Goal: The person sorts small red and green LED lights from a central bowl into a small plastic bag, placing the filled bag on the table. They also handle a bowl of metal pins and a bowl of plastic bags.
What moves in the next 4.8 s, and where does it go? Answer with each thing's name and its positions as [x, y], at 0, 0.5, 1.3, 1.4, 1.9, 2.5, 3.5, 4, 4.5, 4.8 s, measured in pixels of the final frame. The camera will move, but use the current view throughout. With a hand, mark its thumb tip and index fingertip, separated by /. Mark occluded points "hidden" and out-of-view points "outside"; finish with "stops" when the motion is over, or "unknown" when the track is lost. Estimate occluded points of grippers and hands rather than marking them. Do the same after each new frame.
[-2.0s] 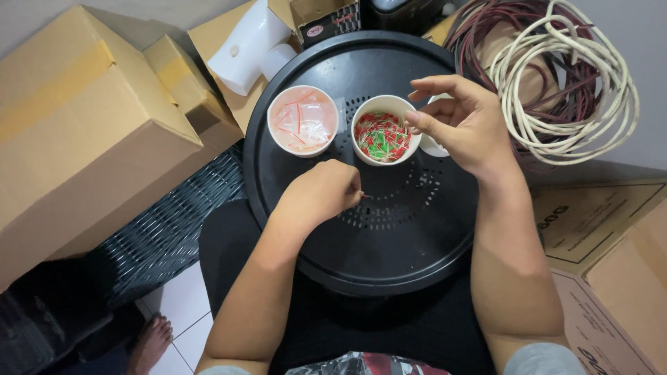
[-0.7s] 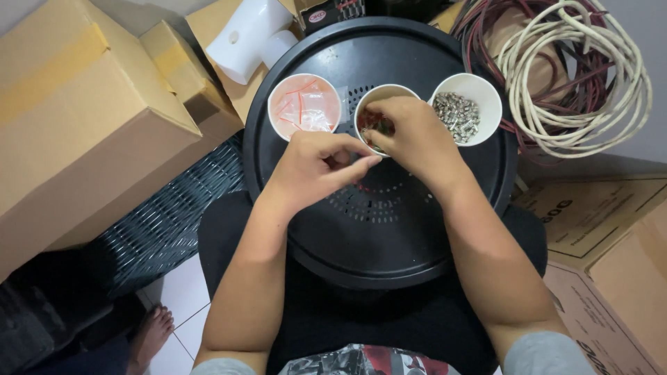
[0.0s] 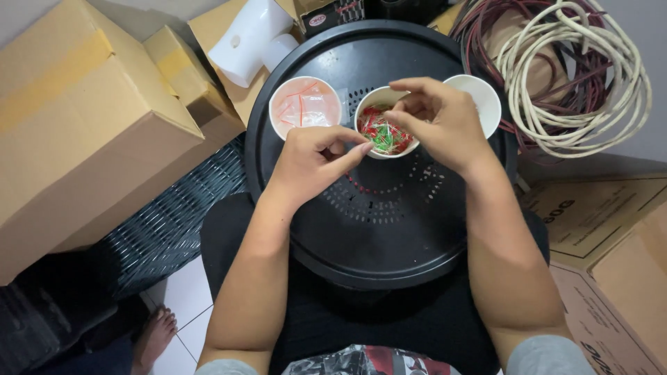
small clear zip bag: [315, 110] [315, 110] [315, 110] [315, 110] [315, 110] [315, 110] [304, 118] [375, 123] [380, 117] [373, 122]
red LED: [381, 115] [383, 121] [376, 124] [376, 124] [380, 190] [388, 193] [383, 189] hidden hidden hidden
left hand: [365, 147]/[367, 142] [368, 139]/[372, 131] [368, 134]/[366, 123] [366, 136]/[367, 130] [373, 190]/[368, 194] [384, 196]/[375, 193] [314, 109]/[306, 118] [380, 136]/[366, 140] [375, 129]/[366, 134] [370, 126]/[360, 131]
right hand: [388, 118]/[389, 85] [391, 122]/[393, 89] [386, 127]/[385, 100] [384, 129]/[385, 102] [417, 86]/[421, 77] [414, 89]/[418, 78] [411, 88]/[415, 80] [369, 140]/[376, 88] [375, 135]/[375, 100] [371, 123]/[371, 110]

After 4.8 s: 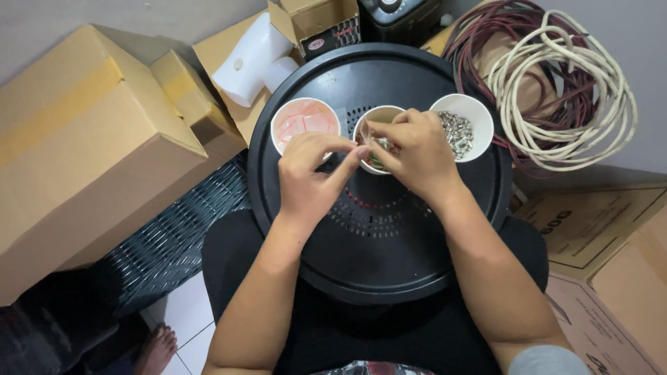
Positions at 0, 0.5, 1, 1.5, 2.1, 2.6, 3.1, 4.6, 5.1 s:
small clear zip bag: [370, 142] [365, 142] [365, 146] [365, 147] [365, 145] [359, 150] [359, 158] stops
left hand: [367, 147]/[358, 151] [370, 154]/[353, 119] [375, 161]/[357, 126] [368, 157]/[361, 131] [360, 150]/[361, 144] [366, 154]/[363, 140] [370, 159]/[365, 137] [375, 167]/[366, 134] [375, 169]/[367, 135]
right hand: [368, 142]/[368, 129] [364, 151]/[360, 134] [364, 155]/[362, 138] [376, 157]/[369, 141] [372, 148]/[371, 145] [371, 151]/[372, 145] [375, 148]/[374, 144] [379, 154]/[382, 147] [375, 158]/[374, 146]

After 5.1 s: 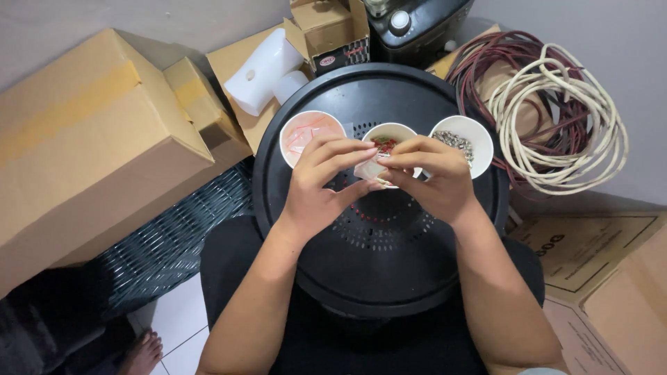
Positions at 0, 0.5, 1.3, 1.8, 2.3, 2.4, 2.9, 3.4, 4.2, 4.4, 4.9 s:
small clear zip bag: [370, 169] [327, 152] [325, 161] [338, 171] [340, 172] [341, 172] [325, 157] [323, 155] [347, 171] [341, 160] [341, 165]
red LED: hidden [348, 184] [342, 176] [383, 151] [361, 159] [359, 165] [324, 155] [322, 155] hidden hidden hidden
red LED: hidden hidden hidden hidden hidden hidden hidden [339, 185] [363, 167] hidden hidden
left hand: [381, 183]/[376, 150] [344, 156]/[329, 128] [339, 174]/[326, 136] [357, 183]/[345, 151] [363, 184]/[351, 155] [360, 181]/[348, 153] [345, 164]/[326, 135] [345, 162]/[326, 136] [367, 180]/[353, 154] [358, 171]/[340, 134] [359, 173]/[346, 144]
right hand: [380, 172]/[381, 160] [352, 194]/[352, 186] [346, 185]/[348, 186] [395, 158]/[388, 148] [371, 164]/[364, 154] [376, 162]/[370, 150] [358, 199]/[347, 189] [354, 192]/[347, 194] [388, 162]/[387, 139] [374, 177]/[366, 175] [344, 200]/[349, 199]

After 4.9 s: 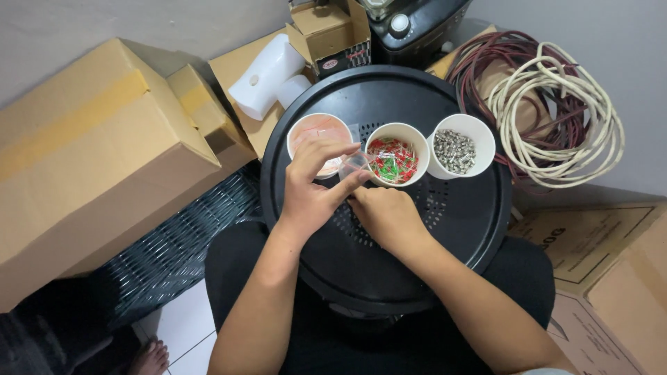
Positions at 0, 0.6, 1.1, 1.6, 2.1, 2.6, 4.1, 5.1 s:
small clear zip bag: [354, 166] [356, 162] [351, 165] [353, 162] [367, 164] [376, 166] [373, 165] [370, 160]
red LED: hidden [354, 194] [355, 192] [386, 175] [420, 145] [415, 145] [386, 152] hidden
left hand: [372, 173]/[359, 146] [373, 168]/[358, 139] [366, 168]/[352, 143] [372, 167]/[358, 143] [382, 166]/[371, 144] [391, 169]/[383, 146] [387, 170]/[368, 126] [382, 164]/[370, 135]
right hand: [353, 201]/[357, 200] [356, 194]/[364, 201] [359, 198]/[367, 202] [392, 169]/[393, 167] [421, 146]/[425, 142] [422, 147]/[423, 141] [408, 161]/[401, 154] [366, 211]/[365, 211]

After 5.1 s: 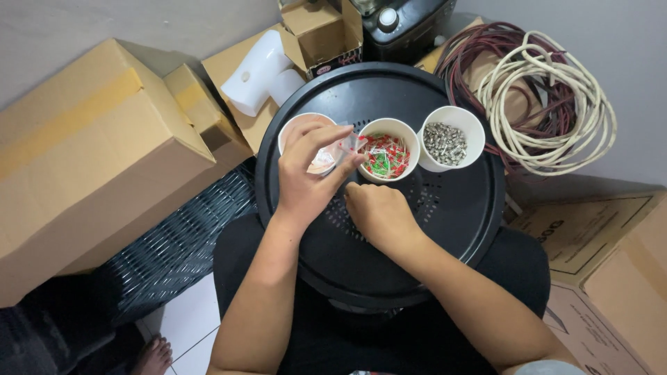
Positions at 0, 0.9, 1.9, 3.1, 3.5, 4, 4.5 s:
small clear zip bag: [351, 148] [358, 154] [337, 149] [328, 140] [360, 155] [359, 154] [341, 159]
red LED: [347, 191] [390, 135] hidden hidden hidden hidden hidden
red LED: hidden hidden [352, 186] [353, 185] [411, 140] [380, 147] hidden
left hand: [364, 151]/[350, 122] [373, 163]/[358, 129] [330, 137]/[337, 105] [340, 145]/[326, 109] [374, 169]/[362, 136] [372, 169]/[359, 130] [327, 145]/[346, 115]
right hand: [356, 202]/[355, 203] [396, 140]/[395, 134] [358, 193]/[349, 185] [360, 190]/[356, 182] [414, 142]/[415, 136] [387, 151]/[383, 144] [366, 212]/[366, 211]

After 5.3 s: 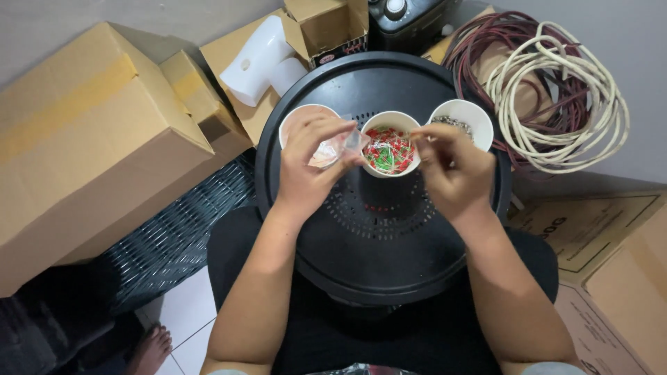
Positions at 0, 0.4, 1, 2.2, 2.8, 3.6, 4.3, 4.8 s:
small clear zip bag: [352, 146] [365, 154] [350, 146] [358, 156] [355, 151] [351, 143] [363, 152] [346, 138]
red LED: [412, 134] [383, 145] hidden hidden hidden hidden hidden hidden
red LED: [368, 206] [368, 206] [366, 210] [398, 142] hidden hidden hidden hidden
red LED: [374, 208] [374, 208] hidden hidden hidden [363, 202] [376, 149] hidden
left hand: [367, 159]/[354, 122] [379, 171]/[369, 135] [360, 155]/[354, 121] [374, 173]/[363, 133] [373, 164]/[360, 127] [367, 160]/[350, 115] [380, 169]/[365, 126] [346, 134]/[349, 102]
right hand: [420, 139]/[415, 133] [392, 149]/[390, 143] [372, 215]/[369, 207] [404, 147]/[403, 141] [392, 170]/[385, 165] [369, 205]/[367, 200] [378, 150]/[377, 142] [376, 202]/[375, 198]

